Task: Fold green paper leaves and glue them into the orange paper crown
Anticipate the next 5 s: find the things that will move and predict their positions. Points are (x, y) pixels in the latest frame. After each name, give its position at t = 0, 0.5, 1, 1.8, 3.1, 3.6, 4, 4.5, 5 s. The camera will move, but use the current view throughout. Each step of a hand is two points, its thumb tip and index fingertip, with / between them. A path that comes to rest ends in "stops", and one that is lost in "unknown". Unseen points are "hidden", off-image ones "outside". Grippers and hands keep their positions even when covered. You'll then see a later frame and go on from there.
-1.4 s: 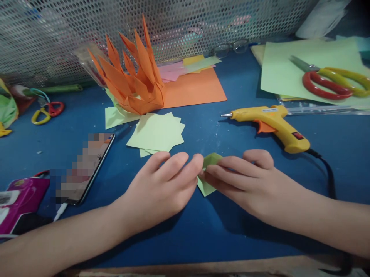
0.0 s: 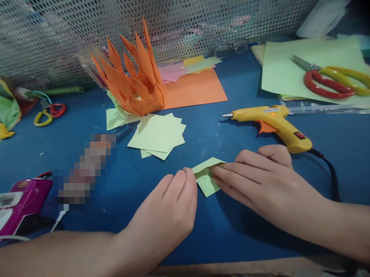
folded light green paper leaf: (208, 176) (209, 176) (209, 176) (209, 176) (215, 173) (212, 171) stops
left hand: (185, 193)/(194, 180) (194, 201)/(200, 186) (193, 196)/(196, 189) (193, 200)/(193, 205) (195, 194)/(207, 183) (196, 194)/(209, 175) (196, 194)/(210, 173) (195, 195)/(211, 178) (197, 195)/(210, 176)
right hand: (223, 174)/(218, 175) (225, 170)/(215, 168) (221, 172)/(209, 169) (220, 180)/(230, 170) (221, 184)/(232, 175) (222, 172)/(235, 175) (231, 182)/(219, 188) (238, 188)/(218, 191) (230, 192)/(225, 189)

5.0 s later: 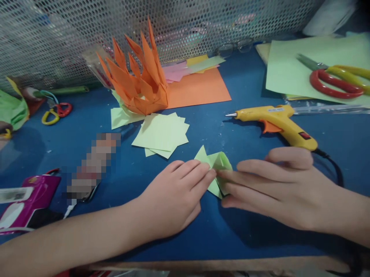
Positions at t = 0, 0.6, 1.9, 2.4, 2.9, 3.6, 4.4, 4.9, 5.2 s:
left hand: (201, 193)/(213, 174) (197, 189)/(203, 175) (209, 206)/(217, 191) (205, 183)/(205, 182) (203, 185)/(214, 166) (202, 181)/(201, 179) (201, 182)/(204, 172) (205, 193)/(205, 185) (201, 185)/(202, 175)
right hand: (234, 189)/(228, 187) (230, 190)/(227, 189) (241, 172)/(230, 177) (236, 176)/(231, 185) (229, 176)/(220, 174) (230, 176)/(217, 175) (232, 176)/(219, 178) (234, 177)/(224, 184) (233, 181)/(225, 185)

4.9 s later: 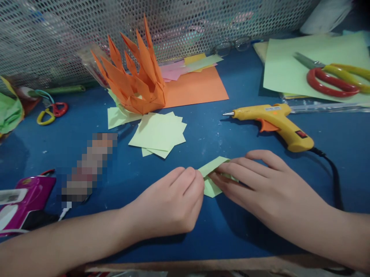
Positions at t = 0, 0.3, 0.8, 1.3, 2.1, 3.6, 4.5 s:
left hand: (201, 193)/(202, 184) (198, 185)/(199, 175) (201, 192)/(196, 188) (201, 199)/(204, 185) (203, 191)/(202, 175) (202, 196)/(207, 185) (206, 196)/(203, 187)
right hand: (231, 177)/(221, 184) (230, 180)/(222, 185) (234, 180)/(221, 186) (238, 178)/(226, 186) (234, 173)/(219, 180) (224, 174)/(215, 173) (238, 166)/(218, 163)

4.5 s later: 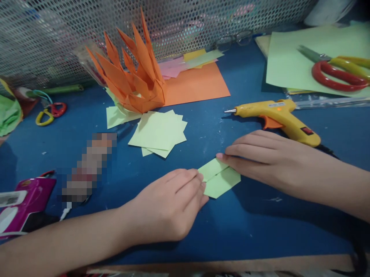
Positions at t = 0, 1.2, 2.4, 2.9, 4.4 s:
folded light green paper leaf: (219, 177) (220, 178) (218, 177) (218, 178) (211, 183)
left hand: (208, 197)/(205, 188) (207, 199)/(208, 187) (203, 197)/(209, 184) (207, 195)/(205, 180) (194, 171)/(198, 172)
right hand: (242, 165)/(220, 162) (244, 165)/(225, 166) (231, 166)/(228, 165) (230, 174)/(235, 167) (216, 170)/(210, 173)

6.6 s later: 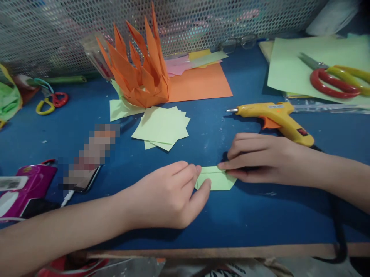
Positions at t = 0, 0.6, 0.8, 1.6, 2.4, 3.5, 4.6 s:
left hand: (200, 190)/(205, 183) (209, 193)/(201, 188) (208, 191)/(204, 183) (204, 179)/(213, 172) (200, 171)/(206, 175) (205, 180)/(205, 177) (205, 179)/(204, 179)
right hand: (233, 172)/(221, 173) (225, 186)/(230, 180) (223, 192)/(220, 180) (220, 175)/(228, 179) (217, 169)/(231, 177) (220, 170)/(214, 171) (223, 172)/(209, 170)

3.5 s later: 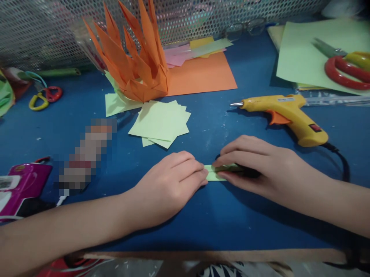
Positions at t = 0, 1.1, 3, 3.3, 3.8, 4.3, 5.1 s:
folded light green paper leaf: (214, 172) (212, 173) (216, 176) (212, 177) (220, 155) (223, 184) (218, 194)
left hand: (206, 181)/(206, 177) (206, 181)/(205, 180) (199, 204)/(189, 195) (197, 180)/(197, 173) (222, 187)/(206, 164) (240, 199)/(216, 183) (211, 192)/(211, 175)
right hand: (223, 170)/(216, 171) (226, 173)/(210, 170) (235, 195)/(257, 185) (223, 186)/(216, 171) (238, 154)/(231, 159) (230, 185)/(227, 163) (231, 181)/(223, 180)

